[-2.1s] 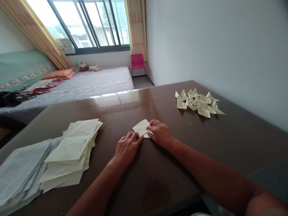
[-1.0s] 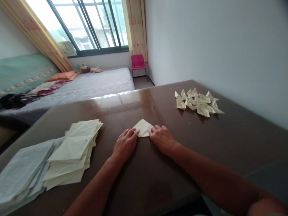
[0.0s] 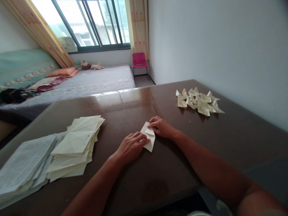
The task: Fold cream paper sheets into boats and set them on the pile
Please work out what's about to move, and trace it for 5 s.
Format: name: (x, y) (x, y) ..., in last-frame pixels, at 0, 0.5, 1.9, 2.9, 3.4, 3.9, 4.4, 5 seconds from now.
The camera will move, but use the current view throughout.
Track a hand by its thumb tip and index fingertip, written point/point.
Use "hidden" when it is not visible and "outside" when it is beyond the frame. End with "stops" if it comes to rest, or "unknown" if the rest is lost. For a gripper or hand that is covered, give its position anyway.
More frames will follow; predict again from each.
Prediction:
left hand: (144, 145)/(150, 142) (155, 154)/(155, 149) (148, 139)/(145, 141) (153, 150)/(156, 146) (154, 151)/(157, 146) (153, 150)/(157, 145) (149, 146)/(150, 144) (148, 143)/(150, 140)
right hand: (152, 128)/(148, 129) (154, 137)/(150, 132) (156, 143)/(154, 138) (155, 141)/(154, 138) (159, 144)/(154, 140) (160, 144)/(151, 141) (156, 141)/(147, 136) (154, 136)/(146, 134)

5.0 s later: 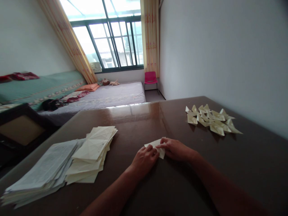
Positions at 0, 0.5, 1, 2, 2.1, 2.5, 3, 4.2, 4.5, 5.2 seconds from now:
folded cream paper sheet: (156, 146) (154, 146) (154, 146) (153, 143) (153, 142) (153, 142) (154, 143) (156, 143) (156, 144) (158, 159)
left hand: (157, 158)/(159, 155) (162, 163)/(163, 154) (154, 157)/(156, 154) (153, 156)/(155, 152) (152, 156)/(155, 152) (152, 156)/(153, 156) (151, 154)/(154, 150) (151, 152)/(152, 153) (151, 151)/(153, 151) (151, 152)/(156, 149)
right hand: (164, 151)/(156, 149) (163, 150)/(156, 149) (160, 150)/(155, 147) (159, 153)/(153, 146) (159, 153)/(153, 146) (158, 154)/(153, 146) (159, 149)/(156, 141) (161, 149)/(156, 151) (163, 149)/(157, 150) (159, 146)/(156, 146)

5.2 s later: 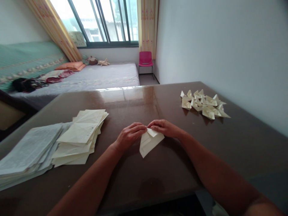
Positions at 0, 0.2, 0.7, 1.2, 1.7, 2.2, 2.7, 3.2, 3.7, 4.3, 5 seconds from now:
folded cream paper sheet: (150, 141) (148, 140) (151, 131) (150, 131) (148, 132) (148, 131) (148, 132) (149, 132) (150, 132) stops
left hand: (144, 135)/(148, 132) (143, 133)/(147, 130) (149, 140)/(149, 131) (147, 140)/(149, 132) (141, 140)/(145, 135) (144, 137)/(146, 134) (143, 133)/(144, 135) (143, 129)/(142, 131) (143, 131)/(148, 126) (146, 138)/(155, 131) (144, 139)/(149, 132)
right hand: (152, 129)/(148, 129) (152, 131)/(149, 130) (153, 127)/(153, 126) (158, 139)/(151, 129) (154, 141)/(148, 131) (152, 140)/(149, 131) (154, 131)/(152, 134) (155, 128)/(155, 130) (155, 129)/(157, 128) (157, 127)/(156, 128) (160, 141)/(158, 133)

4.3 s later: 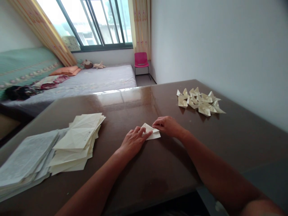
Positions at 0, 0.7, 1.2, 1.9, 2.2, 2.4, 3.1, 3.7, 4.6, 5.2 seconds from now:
folded cream paper sheet: (150, 131) (149, 131) (147, 132) (144, 129) (146, 123) (146, 124) (147, 128) stops
left hand: (144, 138)/(153, 132) (143, 140)/(147, 133) (138, 137)/(139, 136) (143, 131)/(140, 127) (143, 131)/(138, 123) (142, 131)/(142, 121) (139, 134)/(141, 135) (139, 129)/(139, 130) (144, 138)/(151, 131) (143, 138)/(147, 132)
right hand: (154, 127)/(153, 128) (158, 141)/(156, 133) (151, 129)/(155, 126) (148, 127)/(148, 119) (146, 127)/(144, 124) (151, 124)/(149, 123) (157, 130)/(154, 130) (156, 127)/(156, 127) (155, 127)/(155, 126) (160, 135)/(158, 134)

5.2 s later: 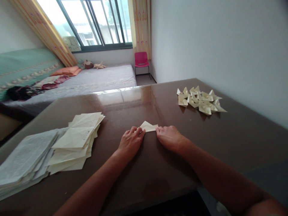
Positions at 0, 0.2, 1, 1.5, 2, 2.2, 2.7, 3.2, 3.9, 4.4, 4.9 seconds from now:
folded cream paper sheet: (148, 127) (147, 128) (147, 129) (147, 130) (152, 139) (153, 140) (152, 136) (150, 130) (149, 132) stops
left hand: (142, 138)/(146, 132) (138, 136)/(140, 134) (133, 131)/(136, 130) (141, 133)/(141, 129) (150, 145)/(153, 137) (151, 146)/(156, 140) (151, 142)/(151, 138) (150, 138)/(151, 137) (152, 139)/(154, 137) (148, 135)/(151, 128) (148, 135)/(150, 127)
right hand: (159, 135)/(157, 133) (160, 137)/(159, 136) (149, 130)/(151, 127) (148, 128)/(147, 126) (148, 132)/(147, 132) (147, 134)/(146, 134) (153, 126)/(149, 126) (155, 131)/(156, 129) (156, 134)/(155, 134) (155, 132)/(154, 132) (153, 132)/(155, 129)

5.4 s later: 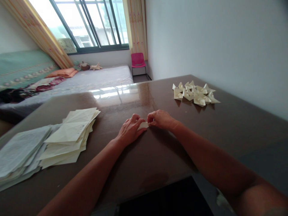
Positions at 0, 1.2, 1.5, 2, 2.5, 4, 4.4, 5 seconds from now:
folded cream paper sheet: (144, 125) (143, 118) (142, 118) (140, 123) (137, 124) (139, 125) (140, 127) (143, 126)
left hand: (145, 129)/(145, 122) (130, 117)/(130, 117) (133, 121)/(132, 118) (135, 125)/(133, 121) (133, 123)/(134, 122) (137, 129)/(135, 127) (138, 130)/(136, 129) (139, 124)/(137, 124)
right hand: (151, 124)/(149, 123) (154, 119)/(155, 122) (152, 121)/(155, 124) (145, 126)/(141, 121) (142, 127)/(140, 125) (140, 126)/(137, 120) (140, 128)/(140, 124) (142, 124)/(141, 122)

